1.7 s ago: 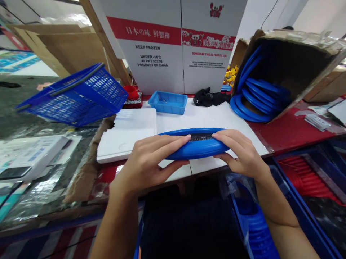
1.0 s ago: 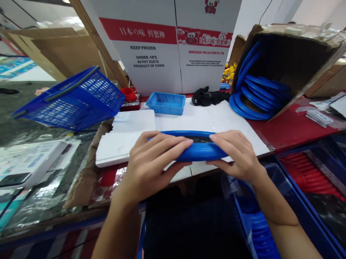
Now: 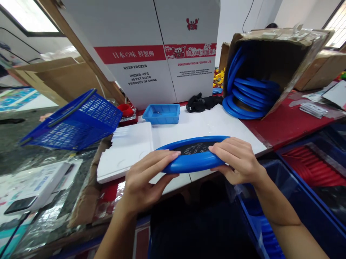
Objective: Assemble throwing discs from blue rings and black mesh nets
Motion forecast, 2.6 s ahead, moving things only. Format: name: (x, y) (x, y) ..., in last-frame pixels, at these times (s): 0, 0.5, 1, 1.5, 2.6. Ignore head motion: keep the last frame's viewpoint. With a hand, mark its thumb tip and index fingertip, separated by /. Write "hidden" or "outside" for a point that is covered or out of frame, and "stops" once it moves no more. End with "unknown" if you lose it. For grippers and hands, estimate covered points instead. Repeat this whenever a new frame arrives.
assembled blue disc with black mesh: (195, 153) (189, 153) (191, 152) (199, 149) (176, 151)
left hand: (176, 171)/(180, 155) (160, 163)/(157, 146) (185, 166)/(186, 150) (199, 163)/(202, 146) (162, 162)/(159, 156)
right hand: (211, 167)/(206, 151) (220, 159)/(215, 141) (213, 165)/(212, 146) (217, 162)/(215, 148) (203, 158)/(194, 137)

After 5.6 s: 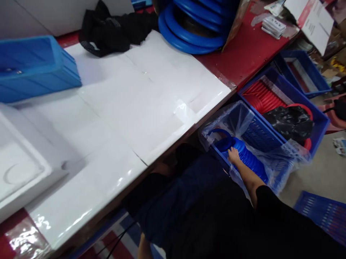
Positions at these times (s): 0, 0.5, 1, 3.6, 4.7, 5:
blue plastic ring: (223, 140) (222, 139) (249, 125) (149, 138) (138, 138) (111, 147)
black mesh net with white logo: hidden hidden hidden hidden (114, 27) (53, 44)
right hand: (226, 156)/(227, 151) (229, 152)/(228, 149) (273, 115)/(268, 117) (106, 241)/(127, 211) (138, 10)/outside (120, 46)/(132, 48)

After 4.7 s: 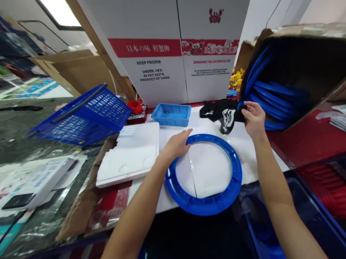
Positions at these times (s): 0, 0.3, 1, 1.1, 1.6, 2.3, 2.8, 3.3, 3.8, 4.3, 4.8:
blue plastic ring: (204, 173) (198, 175) (198, 175) (198, 175) (198, 175) (197, 173) stops
black mesh net with white logo: (228, 117) (223, 135) (233, 142) (226, 144) (197, 156) (196, 165) (200, 165) (198, 165) (195, 164) (197, 165) (198, 162)
left hand: (188, 145)/(190, 130) (205, 151)/(202, 124) (207, 139)/(204, 128) (212, 146)/(211, 128) (193, 142)/(192, 132) (204, 171)/(200, 162) (202, 170)/(210, 161) (195, 149)/(195, 148) (191, 144)/(199, 141) (201, 160)/(197, 160) (194, 148)/(196, 143)
right hand: (241, 112)/(242, 105) (235, 132)/(235, 129) (233, 121)/(233, 115) (229, 128)/(227, 120) (213, 138)/(209, 127) (214, 147)/(214, 142) (209, 140)/(204, 138) (205, 146)/(203, 147) (208, 147)/(208, 149) (208, 145)/(211, 149) (211, 150)/(214, 153)

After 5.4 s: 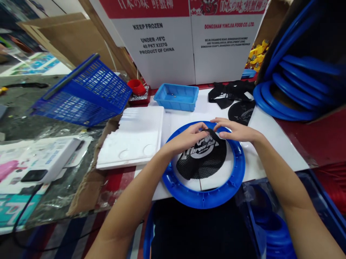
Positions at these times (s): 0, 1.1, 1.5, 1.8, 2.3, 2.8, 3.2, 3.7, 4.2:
blue plastic ring: (203, 163) (210, 177) (214, 166) stops
black mesh net with white logo: (202, 153) (210, 165) (209, 159) (211, 161) (213, 160) (212, 159) (212, 157) stops
left hand: (209, 131)/(209, 133) (209, 140)/(208, 141) (205, 132)/(205, 132) (212, 157)/(209, 154) (218, 174)/(223, 153) (208, 131)/(208, 132) (208, 128)/(207, 129) (205, 127)/(205, 127) (205, 128)/(209, 128)
right hand: (218, 138)/(214, 134) (224, 150)/(224, 151) (219, 140)/(223, 141) (215, 139)/(217, 140) (218, 138)/(216, 139) (218, 132)/(217, 134) (217, 128)/(211, 128) (217, 127)/(209, 129) (217, 127)/(208, 127)

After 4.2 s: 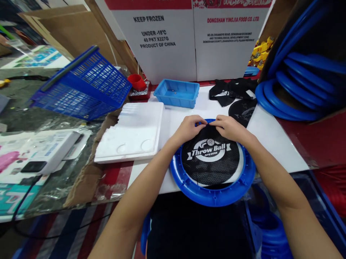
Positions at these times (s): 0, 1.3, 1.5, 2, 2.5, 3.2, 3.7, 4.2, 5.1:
blue plastic ring: (212, 162) (211, 156) (213, 153) (214, 153) (214, 153) (213, 152) (214, 153) (218, 163) (215, 165)
black mesh net with white logo: (209, 153) (210, 150) (211, 148) (214, 148) (215, 150) (215, 150) (216, 150) (218, 162) (213, 158)
left hand: (204, 125)/(207, 126) (212, 177)/(220, 168) (215, 169)/(218, 171) (216, 171)/(218, 164) (215, 184)/(221, 184) (212, 188)/(218, 189) (201, 164)/(201, 155) (205, 148)/(207, 144) (200, 133)/(196, 134)
right hand: (217, 125)/(207, 125) (217, 120)/(209, 118) (218, 123)/(211, 118) (223, 164)/(214, 163) (224, 183)/(220, 185) (226, 182)/(224, 188) (231, 187)/(226, 188) (219, 142)/(215, 139) (203, 126)/(202, 128)

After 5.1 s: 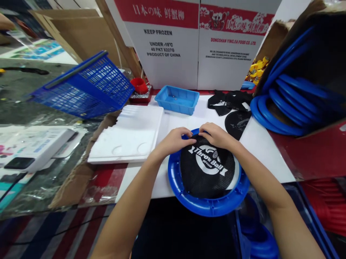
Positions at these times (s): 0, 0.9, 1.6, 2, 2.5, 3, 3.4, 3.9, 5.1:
blue plastic ring: (209, 172) (209, 171) (209, 171) (208, 170) (208, 170) (218, 151) (211, 164) (201, 172) (200, 174)
black mesh net with white logo: (207, 165) (207, 164) (207, 163) (207, 163) (206, 163) (216, 146) (210, 160) (201, 168) (201, 166)
left hand: (197, 140)/(193, 141) (190, 138)/(189, 140) (189, 137)/(189, 139) (189, 136)/(188, 139) (195, 135)/(193, 133) (194, 144)/(183, 150) (206, 141)/(199, 143) (203, 146)/(201, 139) (199, 134)/(199, 135)
right hand: (200, 133)/(199, 135) (201, 134)/(195, 138) (200, 133)/(194, 136) (199, 133)/(193, 136) (202, 134)/(195, 135) (227, 138)/(233, 137) (214, 143)/(214, 144) (205, 144)/(203, 144) (205, 133)/(205, 135)

